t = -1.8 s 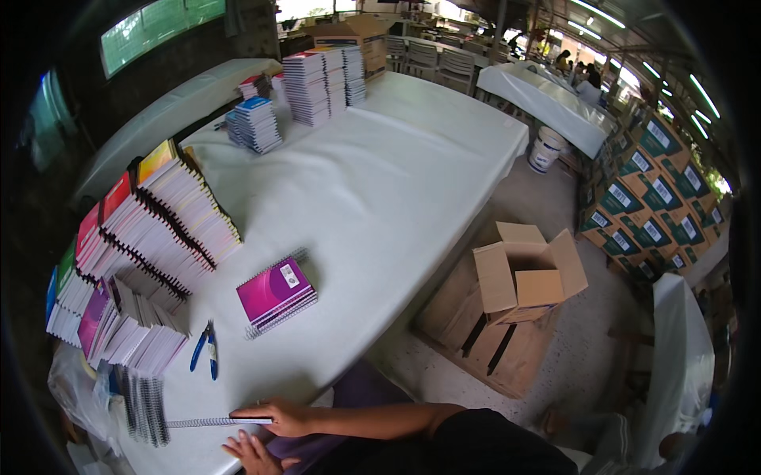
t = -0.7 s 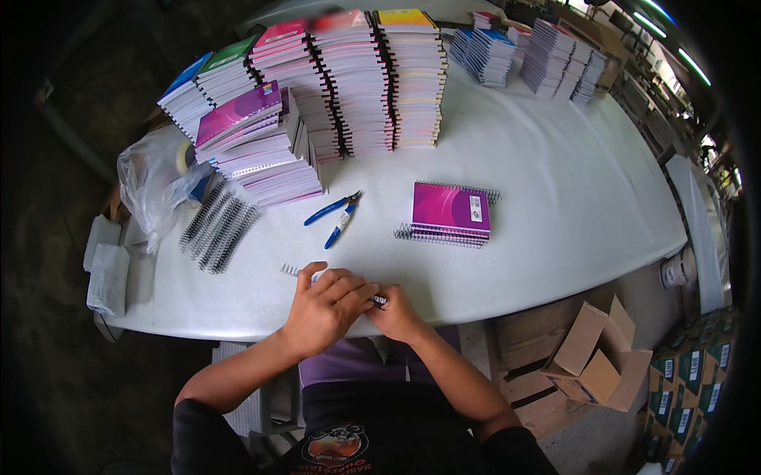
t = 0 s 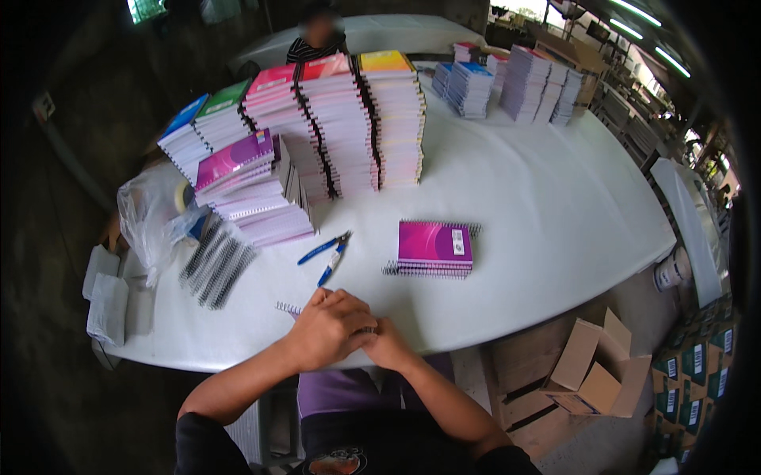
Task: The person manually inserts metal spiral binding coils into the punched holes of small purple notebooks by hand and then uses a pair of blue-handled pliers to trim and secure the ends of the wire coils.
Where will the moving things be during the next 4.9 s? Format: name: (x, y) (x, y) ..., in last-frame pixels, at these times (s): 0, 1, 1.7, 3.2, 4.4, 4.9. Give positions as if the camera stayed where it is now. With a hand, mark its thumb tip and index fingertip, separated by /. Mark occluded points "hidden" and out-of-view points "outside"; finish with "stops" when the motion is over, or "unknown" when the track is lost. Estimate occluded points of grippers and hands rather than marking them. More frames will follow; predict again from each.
small purple notebook: (351, 325) (346, 320) (370, 309) (432, 244) (439, 245) (439, 245)
small purple notebook: (234, 159) (234, 159) (234, 159) (234, 159) (235, 165) (198, 139)
metal spiral coil: (327, 318) (356, 297) (368, 286) (421, 269) (430, 268) (430, 268)
left hand: (364, 340)/(374, 325) (353, 308)/(343, 305) (347, 303)/(349, 298) (395, 250)/(399, 233) (252, 185)/(249, 160) (190, 162)/(190, 150)
right hand: (354, 336)/(347, 331) (356, 316)/(357, 302) (397, 303)/(396, 280) (456, 245)/(468, 238) (420, 304)/(435, 284) (388, 310)/(394, 288)

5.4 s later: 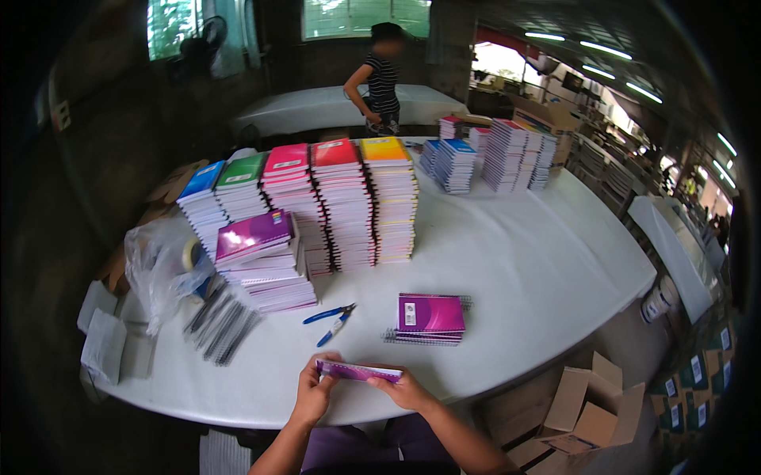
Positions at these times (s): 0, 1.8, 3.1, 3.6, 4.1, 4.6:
small purple notebook: (359, 372) (366, 363) (352, 367) (355, 374) (354, 374) (336, 398)
metal spiral coil: hidden (314, 351) hidden (315, 363) (316, 362) (303, 383)
left hand: (336, 373)/(337, 360) (313, 355)/(310, 360) (311, 362)/(313, 353) (316, 373)/(318, 354) (308, 372)/(312, 360) (293, 376)/(274, 351)
right hand: (366, 381)/(359, 366) (374, 369)/(366, 352) (359, 376)/(348, 360) (356, 378)/(344, 362) (356, 380)/(344, 364) (342, 405)/(327, 387)

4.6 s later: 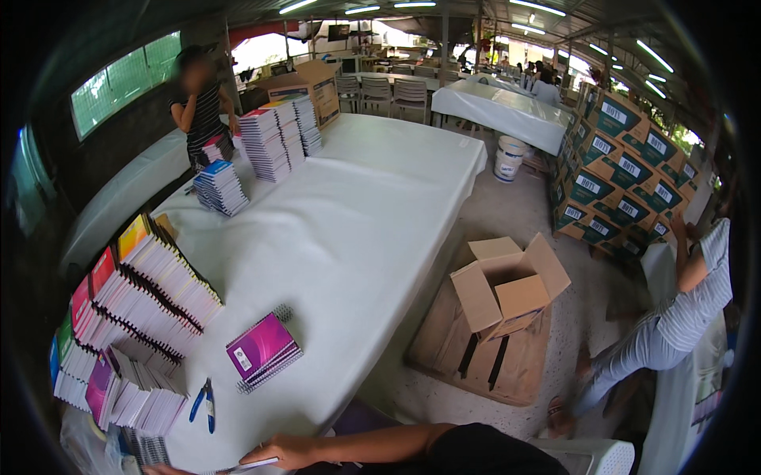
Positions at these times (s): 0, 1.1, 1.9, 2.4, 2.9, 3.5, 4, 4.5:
small purple notebook: (254, 464) (262, 460) (259, 444) (259, 441) (238, 432) (259, 333) (262, 343) (263, 342)
metal spiral coil: (226, 470) (236, 465) (224, 454) (224, 453) (237, 388) (258, 316) (252, 325) (254, 324)
left hand: (217, 470)/(185, 463) outside/(245, 464) (257, 450)/(246, 439) (260, 446)/(250, 437) (219, 423)/(188, 413) (254, 352)/(230, 340) (233, 355)/(242, 368) (225, 357)/(242, 373)
right hand: (268, 465)/(244, 460) (270, 463)/(243, 455) (256, 448)/(250, 443) (259, 450)/(250, 449) (244, 418)/(242, 412) (283, 320)/(282, 312) (277, 324)/(283, 321) (282, 319)/(288, 324)

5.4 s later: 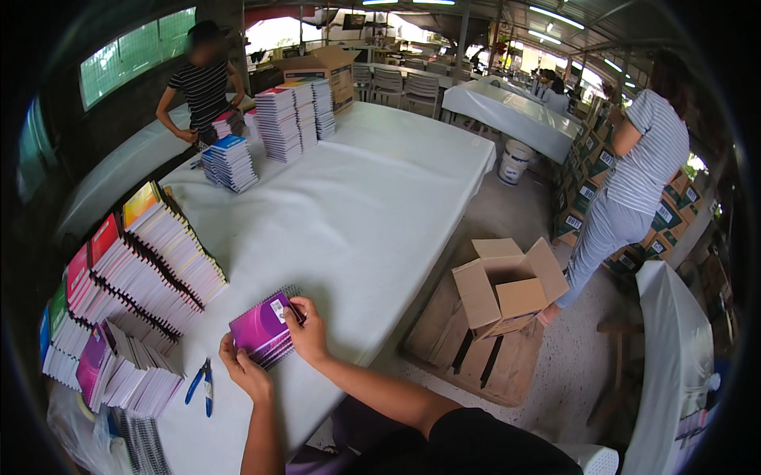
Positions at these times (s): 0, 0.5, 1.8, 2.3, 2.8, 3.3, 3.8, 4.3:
small purple notebook: (92, 365) (92, 365) (93, 357) (89, 352) (233, 424) (243, 422) (244, 420) (248, 409)
left hand: (236, 349)/(234, 337) (236, 341)/(237, 333) (111, 375)/(87, 349) (97, 366)/(91, 351) (215, 453)/(194, 435) (239, 433)/(229, 426) (160, 447)/(155, 447) (170, 439)/(175, 438)
right hand: (286, 308)/(291, 297) (287, 307)/(289, 297) (291, 334)/(299, 308) (242, 412)/(226, 398) (254, 428)/(237, 421) (255, 423)/(241, 417) (256, 420)/(237, 413) (256, 408)/(242, 398)

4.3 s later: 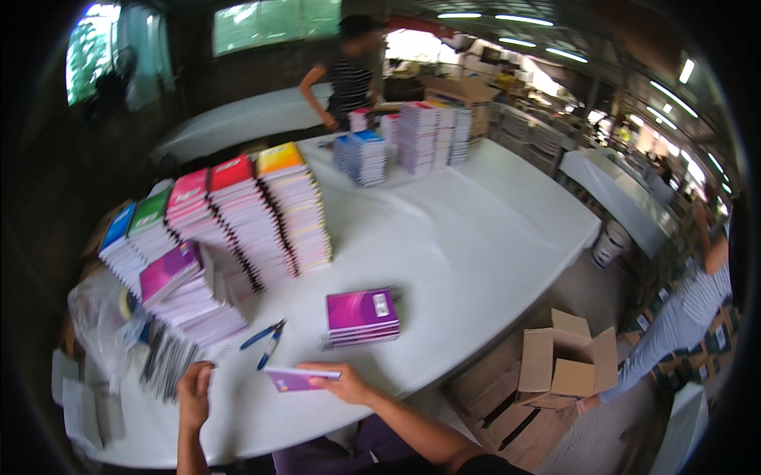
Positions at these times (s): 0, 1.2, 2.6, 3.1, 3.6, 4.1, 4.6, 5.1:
small purple notebook: (302, 379) (310, 381) (307, 425) (302, 420) (308, 413) (306, 405) (289, 406) (318, 394)
metal spiral coil: (206, 366) (244, 377) (249, 416) (258, 406) (277, 408) (278, 403) (278, 401) (314, 378)
left hand: (205, 371)/(210, 373) (252, 378)/(251, 375) (310, 455)/(270, 416) (322, 463)/(293, 421) (328, 428)/(293, 392) (313, 412)/(316, 397) (318, 408)/(319, 399) (326, 403)/(310, 377)
right hand: (310, 381)/(301, 367) (317, 386)/(307, 375) (311, 426)/(289, 415) (310, 425)/(287, 411) (313, 415)/(295, 401) (306, 414)/(299, 402) (310, 409)/(301, 404) (322, 392)/(323, 367)

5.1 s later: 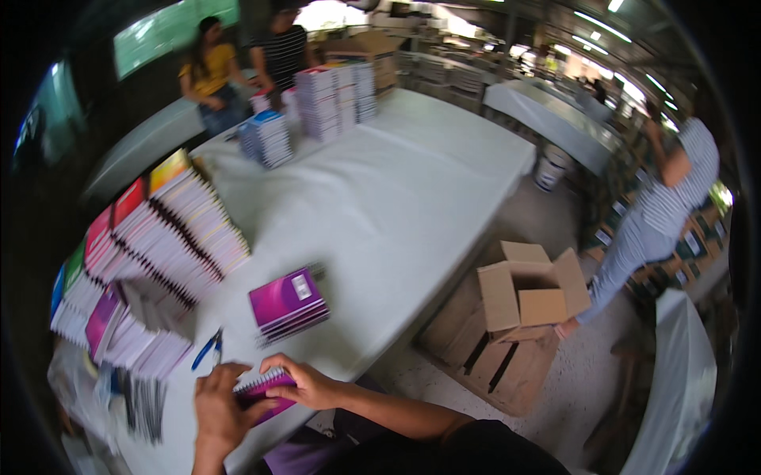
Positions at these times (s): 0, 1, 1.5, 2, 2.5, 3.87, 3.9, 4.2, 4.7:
small purple notebook: (265, 397) (288, 296) stops
small purple notebook: (102, 318) (102, 318) (102, 318) (102, 317) (242, 390) (262, 378) stops
metal spiral coil: (256, 381) (294, 316) (290, 318) stops
metal spiral coil: hidden hidden hidden hidden hidden (218, 392) (219, 392) (217, 387) (194, 406)
left hand: (273, 404)/(249, 382) (255, 312)/(259, 328) (248, 309)/(261, 329) (109, 338)/(98, 320) (205, 413)/(188, 394) (214, 395)/(222, 399) (217, 394)/(224, 399) (218, 387)/(226, 400) (229, 395)/(221, 378)
right hand: (269, 393)/(262, 367) (310, 284)/(322, 275) (317, 279)/(318, 274) (302, 329)/(314, 301) (259, 398)/(245, 384) (273, 379)/(259, 367) (273, 380)/(260, 367) (274, 379)/(261, 369) (275, 383)/(262, 374)

